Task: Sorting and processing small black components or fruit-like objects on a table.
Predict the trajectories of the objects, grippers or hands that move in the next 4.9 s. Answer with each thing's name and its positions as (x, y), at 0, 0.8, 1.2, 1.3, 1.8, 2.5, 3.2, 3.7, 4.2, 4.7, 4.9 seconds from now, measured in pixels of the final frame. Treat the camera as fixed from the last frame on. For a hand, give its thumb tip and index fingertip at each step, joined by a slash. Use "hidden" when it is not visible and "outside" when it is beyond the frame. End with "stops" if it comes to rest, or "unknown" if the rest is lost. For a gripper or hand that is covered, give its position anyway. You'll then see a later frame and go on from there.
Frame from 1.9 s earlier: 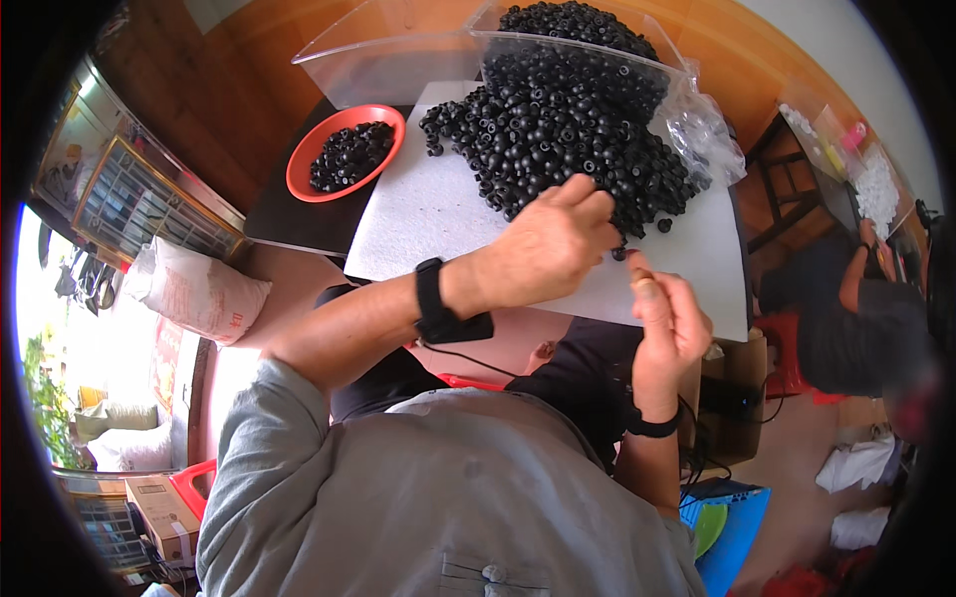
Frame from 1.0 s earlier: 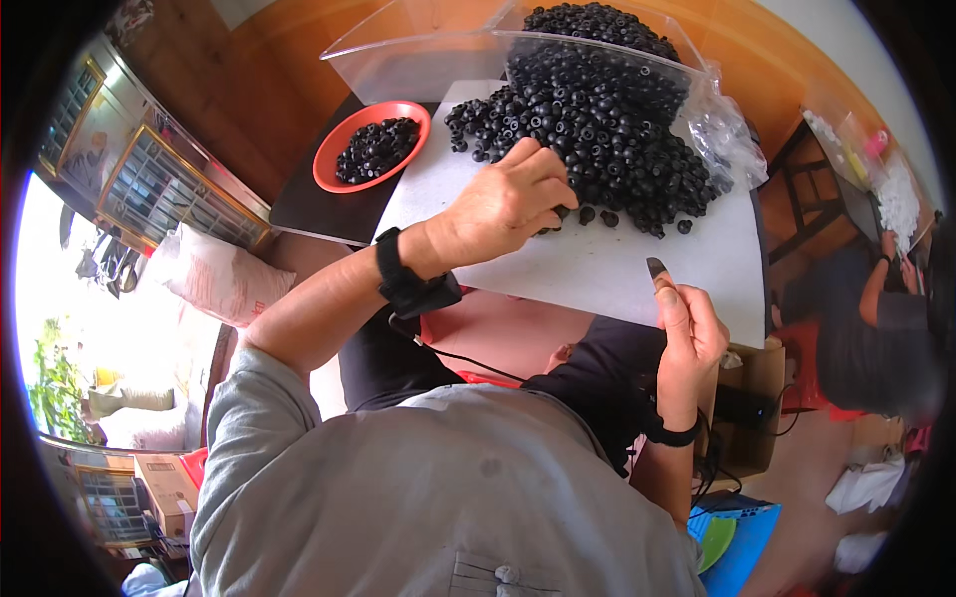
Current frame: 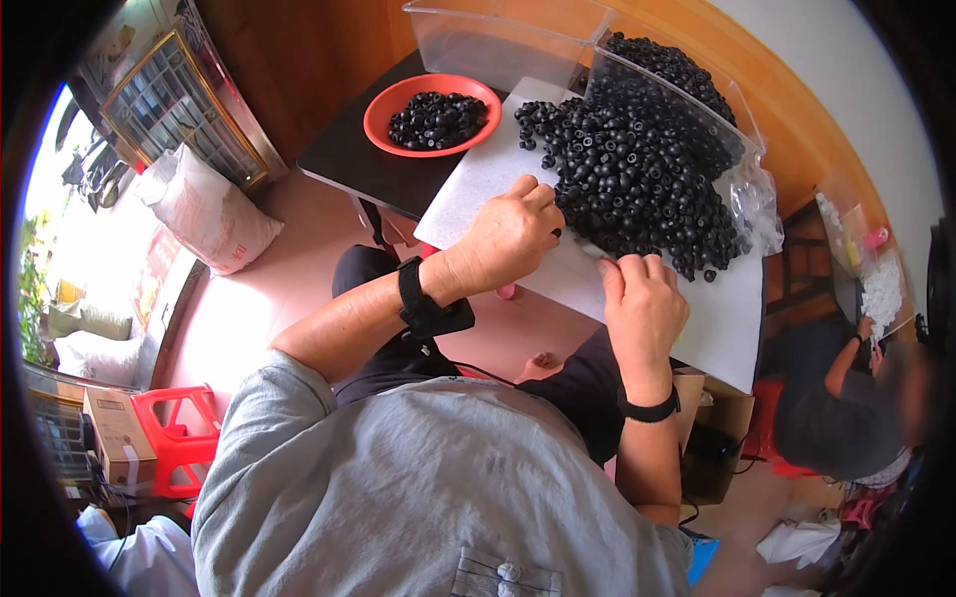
small black plastic cap: (556, 233) (577, 244) (570, 242) (570, 241) (567, 245) (568, 246) hidden hidden hidden hidden hidden
left hand: (548, 239)/(553, 224) (568, 243)/(583, 242) (567, 243)/(588, 233) (566, 242)/(588, 233) (564, 243)/(582, 240) (565, 248)/(585, 242) (478, 142)/(489, 125) (565, 202)/(564, 186) (535, 197)/(537, 191) (529, 188)/(530, 183) (513, 234)/(523, 220)

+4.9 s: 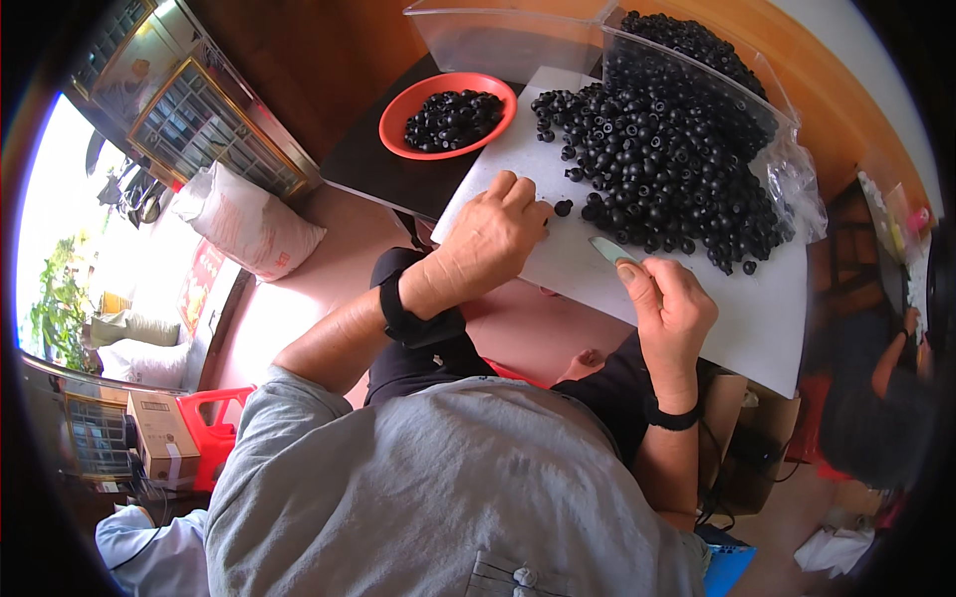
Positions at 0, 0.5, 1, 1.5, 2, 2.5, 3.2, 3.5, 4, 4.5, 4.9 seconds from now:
small black plastic cap: (567, 212) (567, 226) (588, 240) (584, 244) (586, 244) (585, 245) hidden hidden hidden hidden hidden
left hand: (536, 232)/(546, 216) (562, 228)/(576, 223) (583, 239)/(607, 231) (579, 243)/(603, 234) (583, 246)/(602, 240) (580, 245)/(601, 234) (466, 131)/(472, 114) (561, 219)/(572, 203) (545, 201)/(551, 197) (537, 202)/(545, 196) (565, 223)/(583, 215)

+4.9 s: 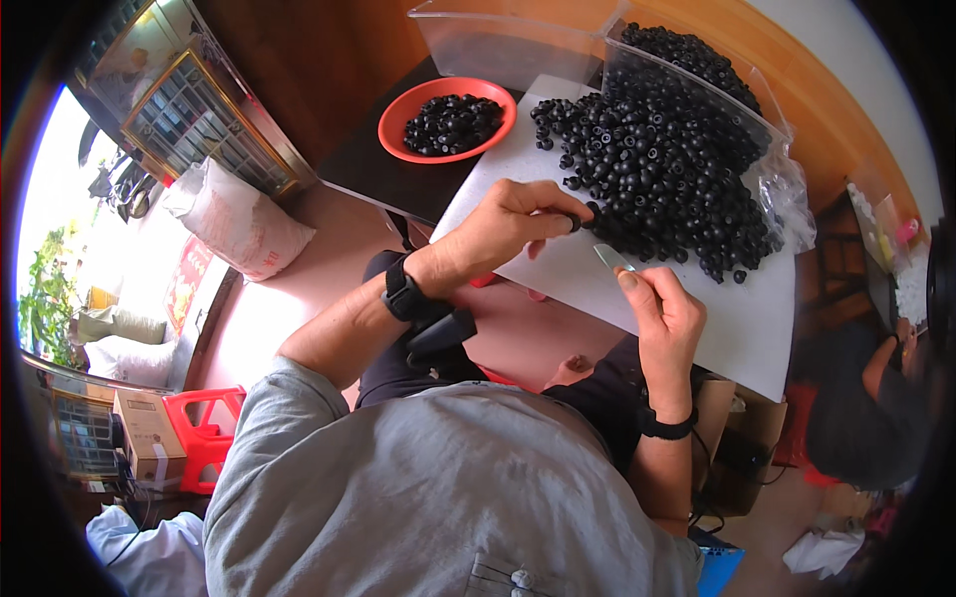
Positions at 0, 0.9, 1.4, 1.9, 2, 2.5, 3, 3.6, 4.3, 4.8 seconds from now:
small black plastic cap: (572, 222) (580, 247) (576, 248) (576, 246) (560, 229) hidden hidden hidden hidden hidden
small black plastic cap: hidden (569, 182) (569, 182) (569, 182) (569, 182) (569, 182) (569, 182) (576, 245) stops
left hand: (561, 229)/(579, 221) (574, 253)/(602, 238) (575, 254)/(602, 242) (572, 251)/(593, 239) (553, 234)/(573, 217) (525, 148)/(536, 136) (539, 188)/(542, 182) (571, 235)/(590, 236) (572, 251)/(597, 242) (573, 252)/(597, 246)

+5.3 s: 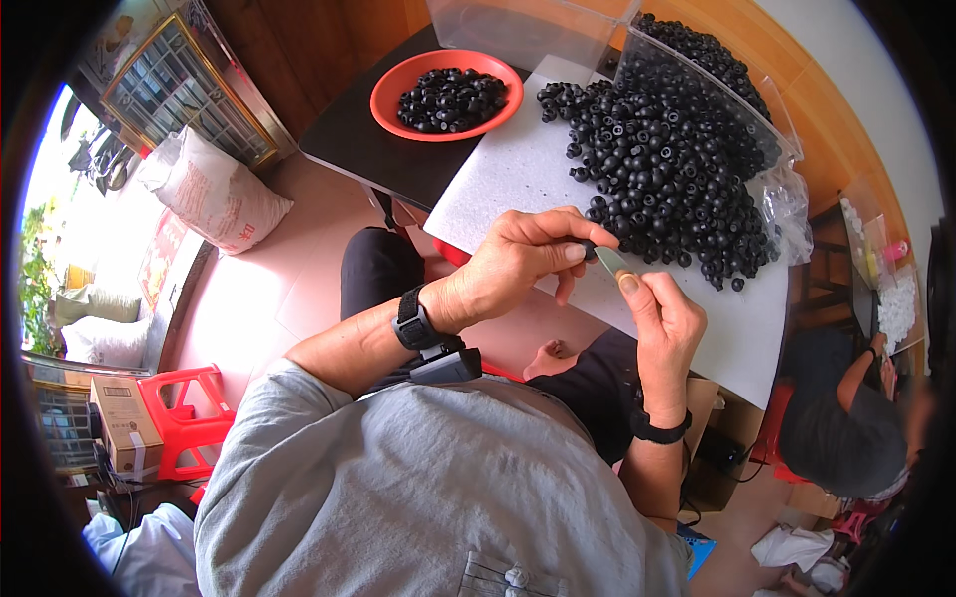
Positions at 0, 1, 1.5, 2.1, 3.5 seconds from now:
small metal knife: (615, 266) (613, 265) (625, 263) (615, 272) (688, 265)
left hand: (584, 251)/(612, 245) (585, 250)/(605, 248) (583, 246)/(605, 242) (500, 133)/(528, 95) (527, 235)/(576, 203)
right hand: (627, 274)/(635, 293) (626, 275)/(635, 296) (634, 273)/(637, 293) (627, 282)/(634, 295) (690, 287)/(670, 298)

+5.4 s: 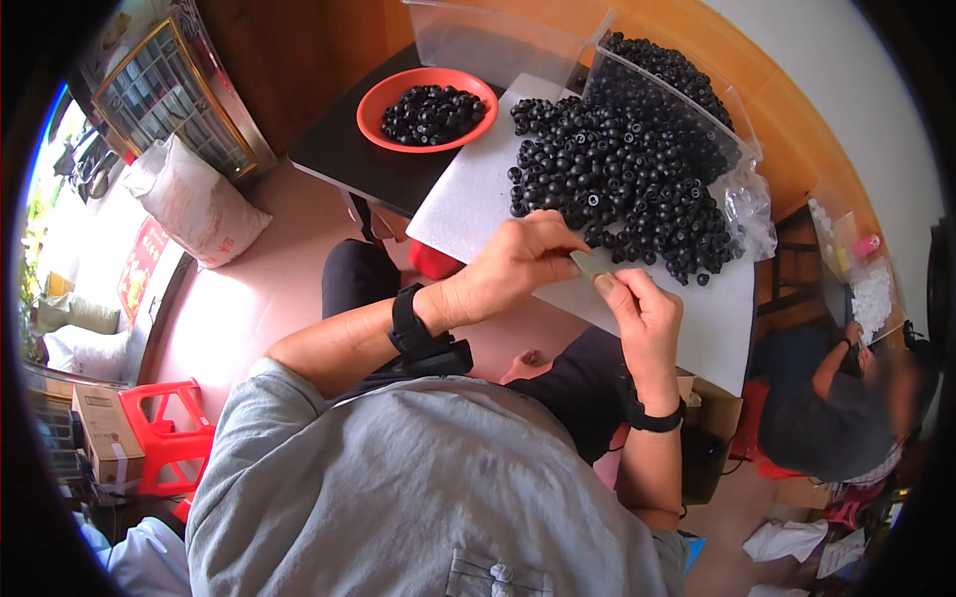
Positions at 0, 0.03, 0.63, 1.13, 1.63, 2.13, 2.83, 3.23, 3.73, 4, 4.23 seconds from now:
small metal knife: (592, 267) (592, 266) (597, 262) (585, 264) (584, 268) (610, 273) (612, 267) (613, 267) (618, 271) stops
small black plastic cap: hidden hidden hidden hidden hidden (581, 251) (585, 246) (580, 250) (573, 255) (568, 259) (565, 262)
left hand: (569, 269)/(580, 254) (568, 267)/(581, 253) (559, 249)/(579, 248) (557, 255)/(580, 244) (555, 259)/(576, 249) (514, 198)/(530, 174) (566, 254)/(577, 236) (563, 258)/(570, 246) (571, 270)/(573, 263) (569, 271)/(576, 262) (559, 268)/(569, 258)
right hand: (604, 275)/(613, 287) (604, 274)/(612, 286) (605, 273)/(610, 290) (596, 273)/(608, 296) (595, 275)/(609, 302) (616, 283)/(615, 295) stops

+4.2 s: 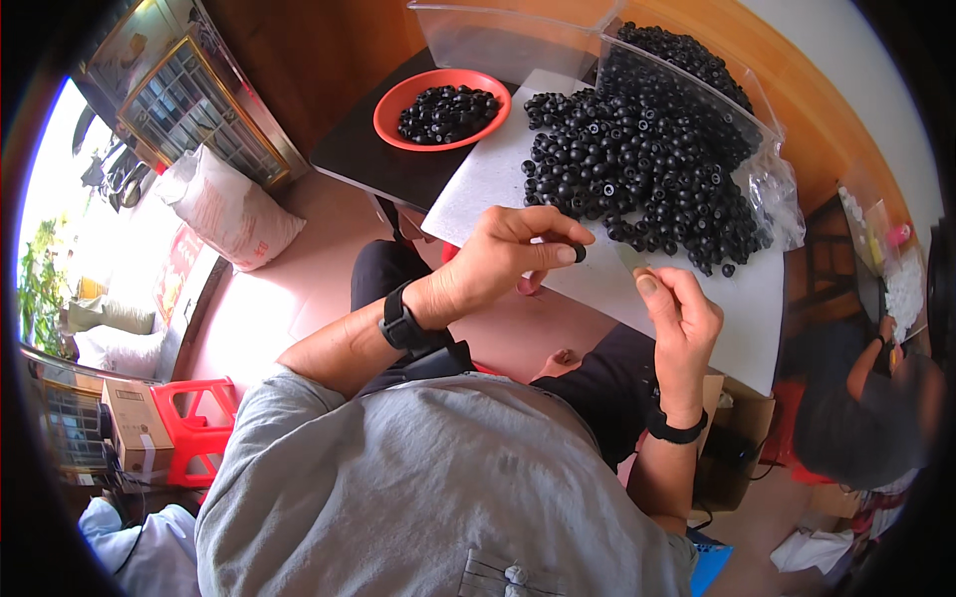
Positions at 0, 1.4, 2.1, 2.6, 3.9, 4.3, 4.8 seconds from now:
small metal knife: (635, 264) (593, 254) (593, 255) (620, 252) (608, 258) (607, 259) (610, 248)
small black plastic cap: (577, 252) (563, 239) (566, 244) (562, 235) hidden hidden hidden
small black plastic cap: hidden hidden hidden hidden (521, 199) (524, 202) (570, 238)
left hand: (572, 259)/(583, 249) (560, 242)/(584, 230) (560, 241)/(583, 235) (555, 239)/(575, 225) (519, 204)/(518, 192) (522, 209)/(529, 196) (565, 233)/(581, 231)
right hand: (644, 274)/(646, 282) (602, 260)/(618, 286) (602, 262)/(616, 287) (621, 262)/(623, 280) (618, 270)/(619, 283) (617, 270)/(620, 283) (618, 262)/(621, 280)

